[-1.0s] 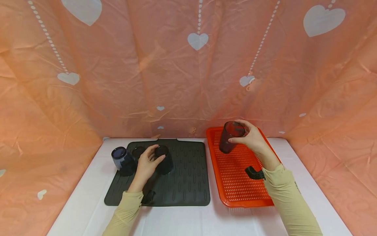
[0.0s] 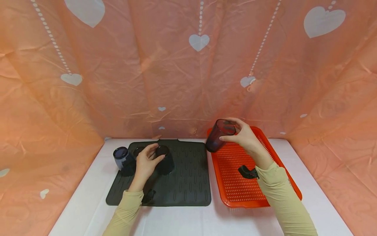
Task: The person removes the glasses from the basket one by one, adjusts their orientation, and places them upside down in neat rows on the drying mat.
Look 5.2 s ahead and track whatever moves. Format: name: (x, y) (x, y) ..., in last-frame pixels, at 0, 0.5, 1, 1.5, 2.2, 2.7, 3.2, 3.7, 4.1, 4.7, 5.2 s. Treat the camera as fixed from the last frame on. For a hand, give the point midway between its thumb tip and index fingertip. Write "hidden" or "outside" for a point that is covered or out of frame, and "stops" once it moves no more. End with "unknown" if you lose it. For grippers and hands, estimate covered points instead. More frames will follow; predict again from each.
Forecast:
dark purple translucent glass: (220, 136) (212, 138) (209, 140) (204, 140) (200, 141) (198, 142) (197, 143) (197, 144) (197, 144) (196, 145) (195, 147)
left hand: (159, 150) (157, 150) (158, 147) (168, 146) (176, 147) (181, 147) (184, 148) (187, 149) (187, 149) (185, 149) (184, 151)
right hand: (220, 128) (214, 130) (212, 132) (209, 131) (205, 134) (203, 136) (204, 136) (204, 137) (204, 136) (206, 138) (207, 141)

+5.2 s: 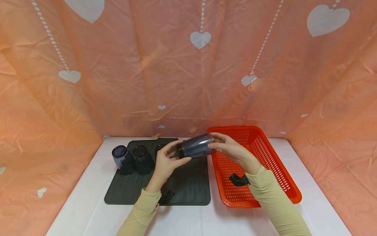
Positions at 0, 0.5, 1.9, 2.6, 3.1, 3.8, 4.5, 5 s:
dark purple translucent glass: (196, 146) (194, 147) (186, 147) (186, 149) (186, 151) (186, 156) (186, 158) (186, 159)
left hand: (184, 150) (182, 149) (173, 143) (174, 145) (178, 146) (183, 149) (185, 151) (186, 152)
right hand: (207, 140) (206, 142) (212, 140) (215, 140) (218, 141) (222, 140) stops

